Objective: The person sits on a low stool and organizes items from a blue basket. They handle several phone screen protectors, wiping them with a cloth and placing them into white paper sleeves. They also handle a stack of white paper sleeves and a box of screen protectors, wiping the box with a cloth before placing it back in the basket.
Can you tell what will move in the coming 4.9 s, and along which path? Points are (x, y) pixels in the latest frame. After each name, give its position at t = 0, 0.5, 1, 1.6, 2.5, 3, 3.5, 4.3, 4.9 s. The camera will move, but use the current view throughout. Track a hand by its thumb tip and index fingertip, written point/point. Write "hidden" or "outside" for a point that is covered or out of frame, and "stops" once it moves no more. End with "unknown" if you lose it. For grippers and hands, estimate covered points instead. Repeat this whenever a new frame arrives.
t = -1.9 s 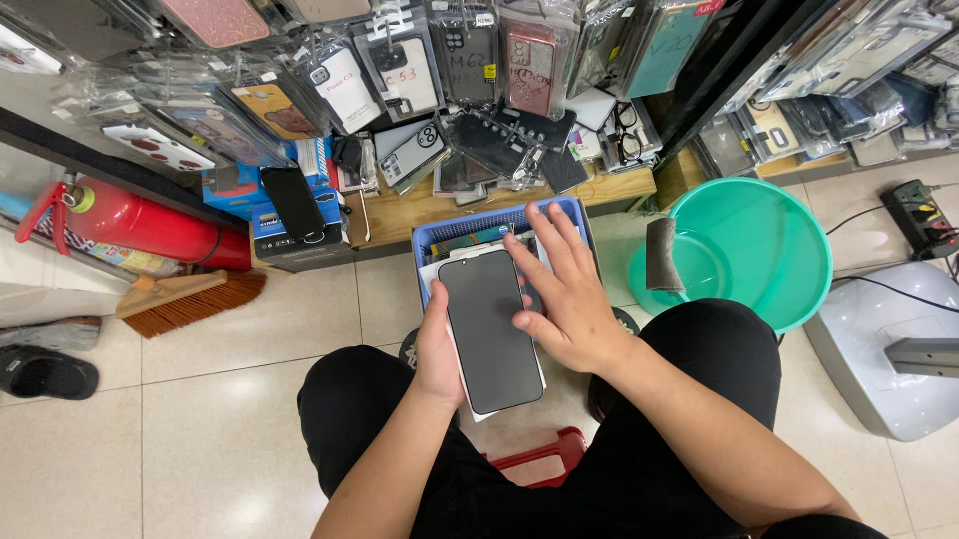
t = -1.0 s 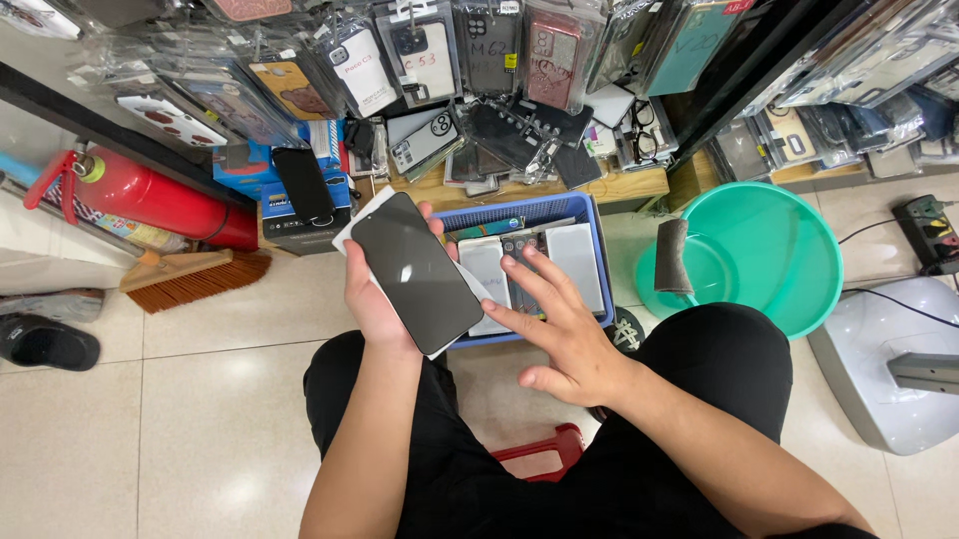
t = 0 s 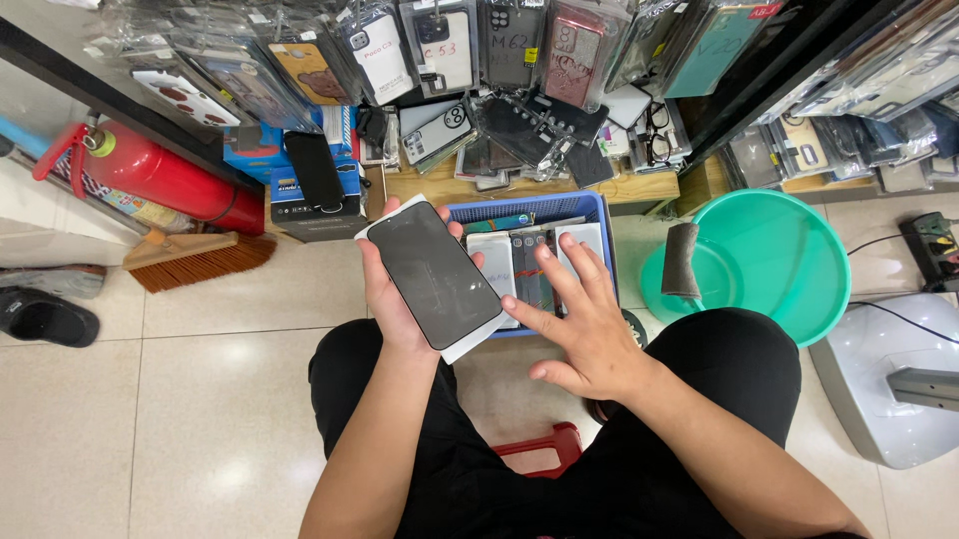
dark glass screen protector with pale blue backing: (435, 275) (437, 276) (465, 289) (535, 327) (541, 325) (575, 303) (603, 301) (603, 295) (546, 292)
white paper sleeve: (436, 283) (440, 285) (451, 298) (507, 326) (525, 289) (515, 295) (487, 295) (506, 297) (520, 297)
left hand: (364, 237)/(396, 198) (365, 238)/(402, 206) (403, 237)/(430, 213) (507, 283)/(516, 228) (572, 328)/(509, 232) (530, 304)/(511, 234) (466, 272)/(493, 222) (521, 286)/(506, 228) (554, 299)/(534, 239)
right hand: (530, 383)/(500, 306) (531, 389)/(501, 314) (534, 438)/(478, 369) (574, 387)/(515, 314) (589, 261)/(586, 286) (606, 260)/(552, 237) (687, 248)/(576, 223) (669, 247)/(586, 212) (600, 283)/(593, 211)

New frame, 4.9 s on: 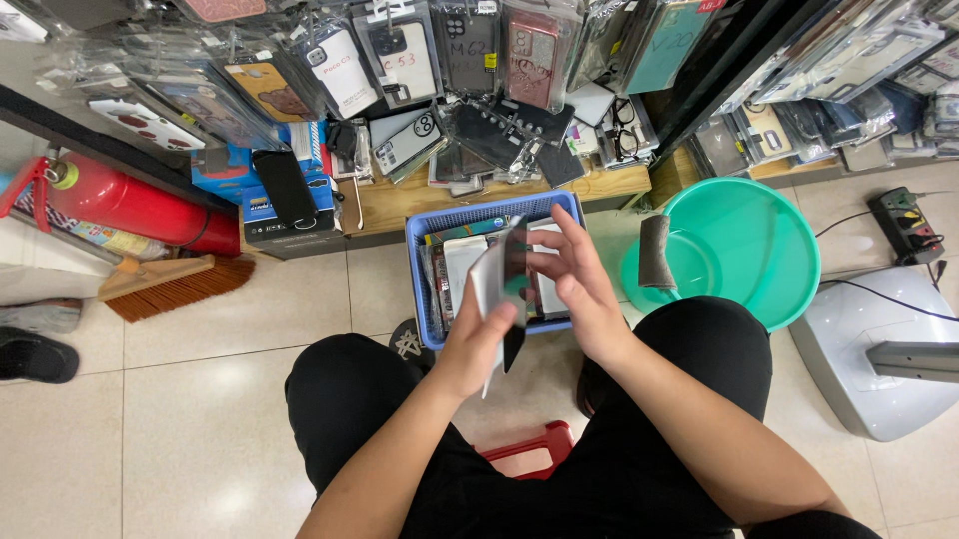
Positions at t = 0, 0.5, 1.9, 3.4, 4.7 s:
dark glass screen protector with pale blue backing: (514, 293) (453, 270) (547, 289) (612, 233) hidden
white paper sleeve: (489, 299) (458, 313) (517, 288) (504, 283) (486, 305)
left hand: (520, 300)/(500, 241) (414, 258)/(479, 245) (509, 291)/(531, 259) (499, 293)/(510, 268) (470, 260)/(474, 272)
right hand: (563, 281)/(555, 210) (569, 252)/(532, 232) (558, 277)/(571, 198) (668, 216)/(669, 178) (504, 317)/(495, 297)

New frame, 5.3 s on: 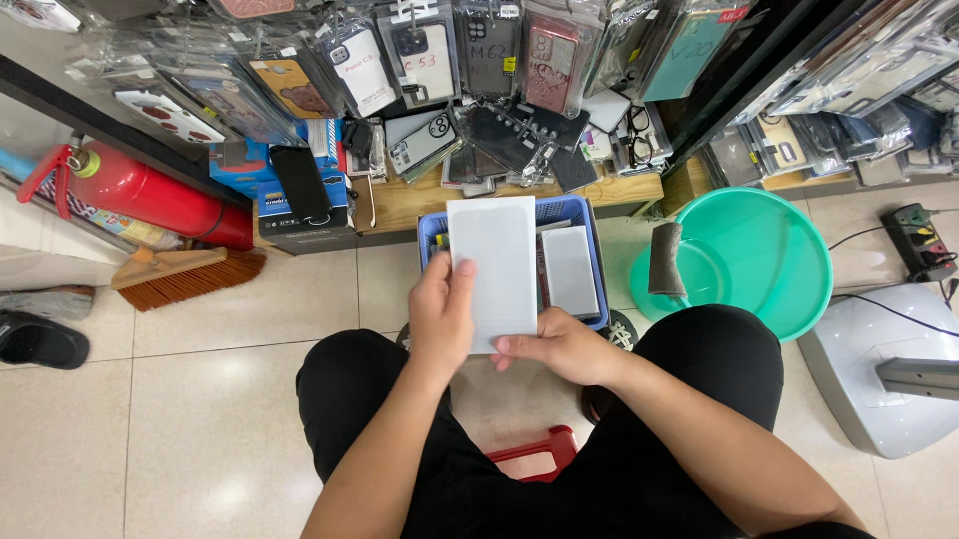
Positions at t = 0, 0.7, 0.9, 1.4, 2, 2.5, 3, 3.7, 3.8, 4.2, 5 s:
white paper sleeve: (493, 274) (545, 323) (532, 338) (517, 337) (485, 298) (477, 278) stops
white paper sleeve: (569, 269) (569, 269) (569, 269) (569, 269) (569, 269) (569, 269) (569, 269) (569, 269) (568, 277) (539, 232) (517, 107)
left hand: (466, 262)/(468, 278) (539, 290)/(530, 307) (525, 293)/(517, 302) (511, 281)/(517, 292) (406, 224)/(425, 219) (536, 324)/(533, 296) (579, 412)/(602, 359) (608, 420)/(626, 362) (608, 411)/(615, 360) (518, 260)/(503, 231) (448, 192)/(523, 184)
right hand: (496, 341)/(492, 365) (561, 271)/(559, 288) (544, 286)/(542, 305) (543, 273)/(541, 290) (509, 289)/(505, 303) (495, 279)/(504, 291) (491, 285)/(505, 292) (558, 284)/(593, 253) (560, 282)/(594, 251) (525, 216)/(529, 216) (488, 300)/(507, 319)

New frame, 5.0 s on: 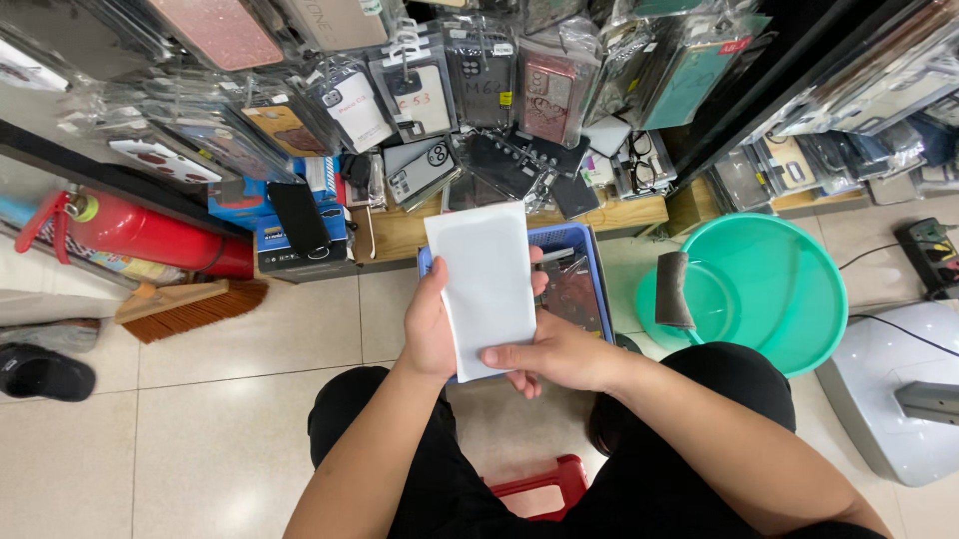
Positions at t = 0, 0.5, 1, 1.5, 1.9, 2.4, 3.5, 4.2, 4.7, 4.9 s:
white paper sleeve: (484, 290) (465, 351) (459, 340) (570, 433) (588, 463) (537, 466) (478, 397) (404, 366) (471, 426) (469, 438)
dark glass screen protector with pale blue backing: hidden (480, 224) (441, 206) (554, 270) (637, 260) (539, 343) (502, 333) (447, 308) (510, 347) (514, 348)
left hand: (439, 256)/(518, 241) (440, 274)/(552, 286) (419, 268)/(513, 252) (512, 318)/(593, 332) (553, 372)/(616, 386) (514, 318)/(580, 321) (466, 299)/(513, 279) (397, 274)/(466, 259) (483, 313)/(536, 303) (483, 311)/(543, 312)
right hand: (485, 360)/(505, 379) (494, 358)/(503, 365) (497, 359)/(498, 367) (605, 269)/(516, 225) (733, 171)/(666, 162) (578, 252)/(532, 251) (512, 370)/(492, 288) (482, 472)/(435, 409) (535, 345)/(502, 278) (548, 331)/(525, 249)

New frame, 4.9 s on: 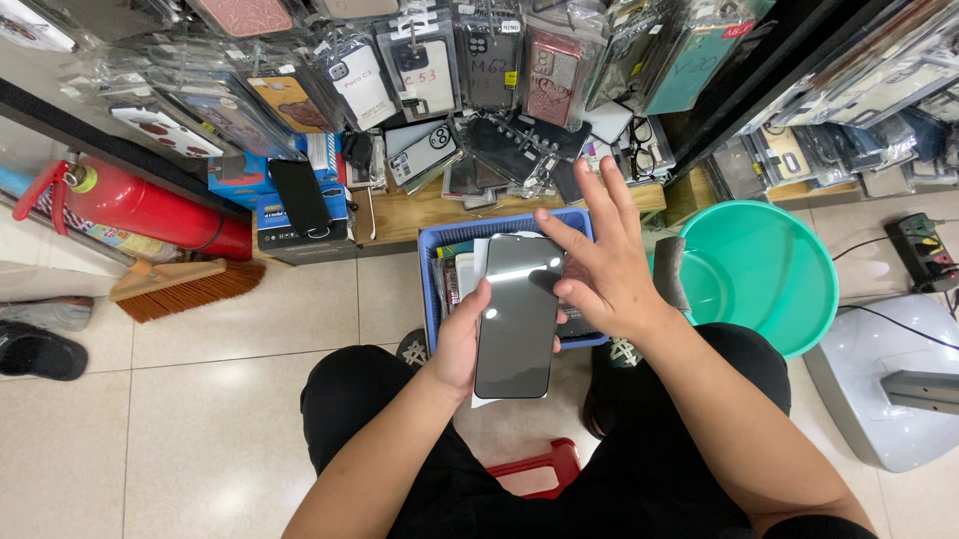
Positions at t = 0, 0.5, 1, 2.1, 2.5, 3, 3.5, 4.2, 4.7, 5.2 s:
white paper sleeve: (508, 323) (456, 297) (505, 330) (495, 328) (498, 329) (497, 318) (464, 294) (403, 269) (439, 281) (421, 279)
dark glass screen protector with pale blue backing: (518, 316) (467, 284) (520, 322) (516, 319) (523, 320) (508, 309) (481, 285) (406, 260) (449, 270) (419, 263)
left hand: (489, 279)/(547, 281) (419, 240)/(491, 236) (486, 282)/(548, 289) (483, 267)/(550, 274) (493, 286)/(548, 282) (470, 270)/(530, 261) (439, 252)/(473, 239) (350, 236)/(401, 200) (387, 237)/(435, 202) (351, 239)/(380, 199)
right hand: (555, 293)/(533, 215) (492, 416)/(446, 358) (547, 309)/(510, 243) (526, 341)/(487, 277) (545, 306)/(520, 228) (544, 296)/(535, 210) (545, 317)/(507, 249) (552, 361)/(478, 313) (517, 415)/(461, 349) (542, 375)/(488, 304)

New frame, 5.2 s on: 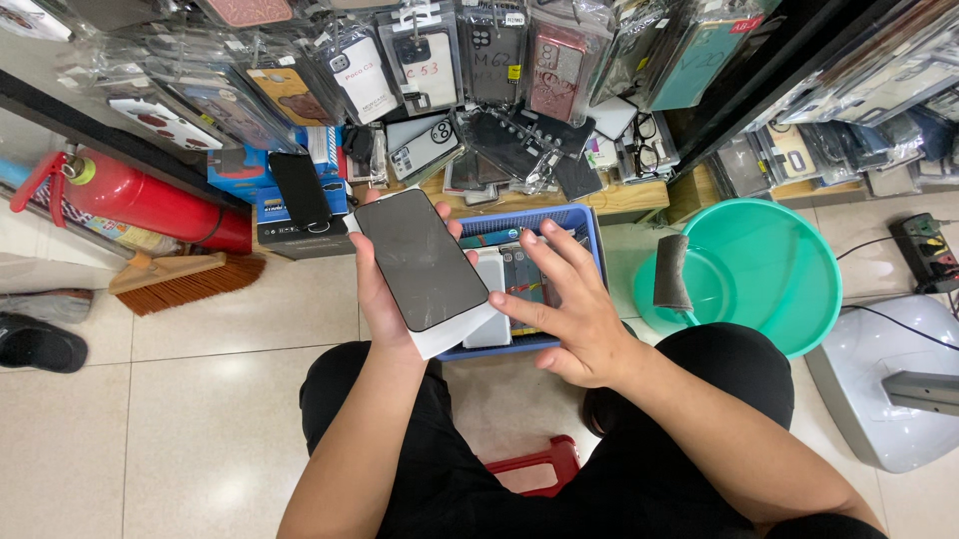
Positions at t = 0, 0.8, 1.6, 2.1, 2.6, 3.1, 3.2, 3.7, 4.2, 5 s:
white paper sleeve: (423, 275) (451, 290) (512, 321) (509, 315) (513, 316) (499, 295) (499, 294) (507, 294) (510, 295) (503, 307)
dark glass screen protector with pale blue backing: (421, 259) (473, 275) (522, 306) (534, 305) (546, 309) (596, 289) (600, 289) (598, 290) (589, 290) (504, 271)
left hand: (353, 234)/(382, 194) (451, 249)/(429, 199) (564, 356)/(515, 229) (565, 345)/(505, 226) (562, 354)/(508, 233) (531, 294)/(481, 221) (524, 288)/(477, 221) (532, 293)/(491, 226) (537, 290)/(499, 225) (478, 250)/(535, 244)
right hand: (544, 374)/(490, 302) (529, 416)/(473, 354) (585, 316)/(532, 253) (560, 292)/(539, 228) (568, 270)/(546, 214) (647, 224)/(569, 185) (657, 228)/(576, 184) (663, 240)/(578, 192) (648, 234)/(569, 192) (575, 233)/(549, 207)

